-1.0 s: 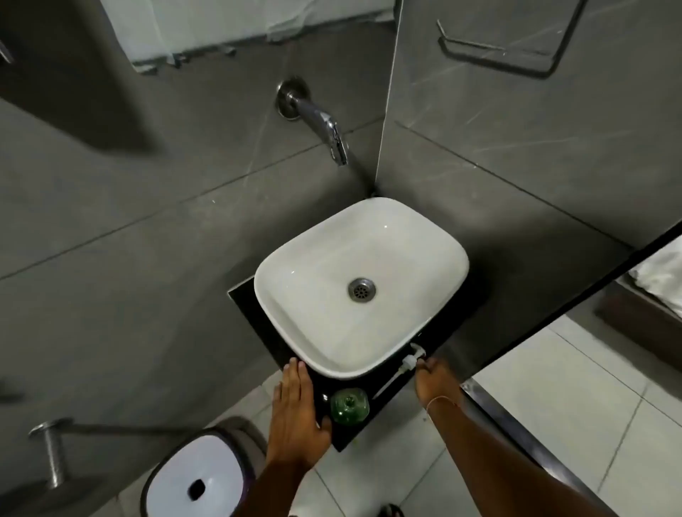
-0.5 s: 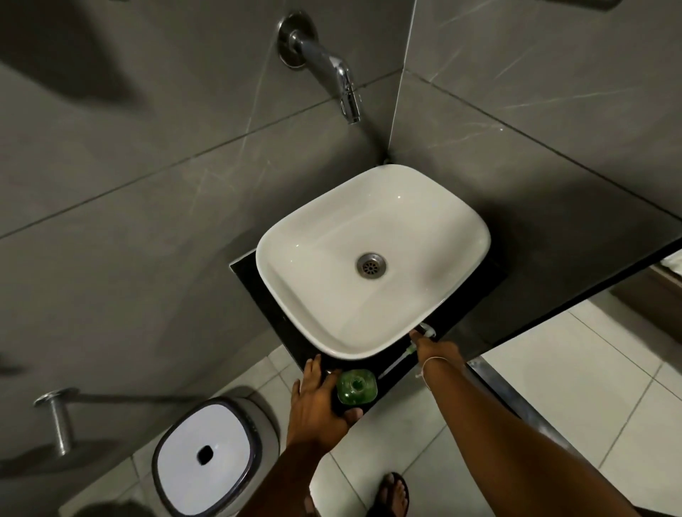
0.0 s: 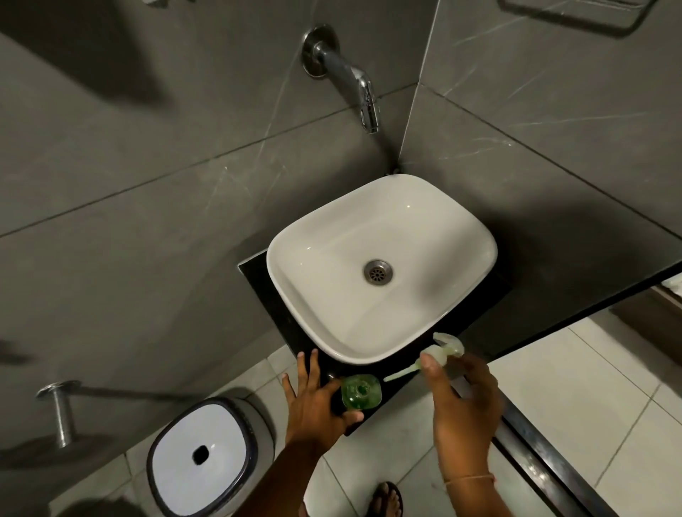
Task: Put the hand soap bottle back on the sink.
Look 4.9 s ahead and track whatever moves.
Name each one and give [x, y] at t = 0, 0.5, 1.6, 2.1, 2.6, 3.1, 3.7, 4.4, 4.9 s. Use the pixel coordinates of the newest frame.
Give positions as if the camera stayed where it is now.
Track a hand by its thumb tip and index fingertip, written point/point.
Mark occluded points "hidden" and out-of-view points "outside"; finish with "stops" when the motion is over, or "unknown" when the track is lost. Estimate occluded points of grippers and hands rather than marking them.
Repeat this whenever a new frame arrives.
white soap pump with dip tube: [437, 353] [367, 385] [365, 383] [368, 384] stops
right hand: [425, 359]/[441, 353] [356, 396]/[373, 378] [349, 398]/[371, 395] [347, 394]/[372, 392] [348, 396]/[373, 385] [339, 394]/[370, 388] [346, 397]/[364, 375] [346, 395]/[365, 372] [353, 397]/[361, 374]

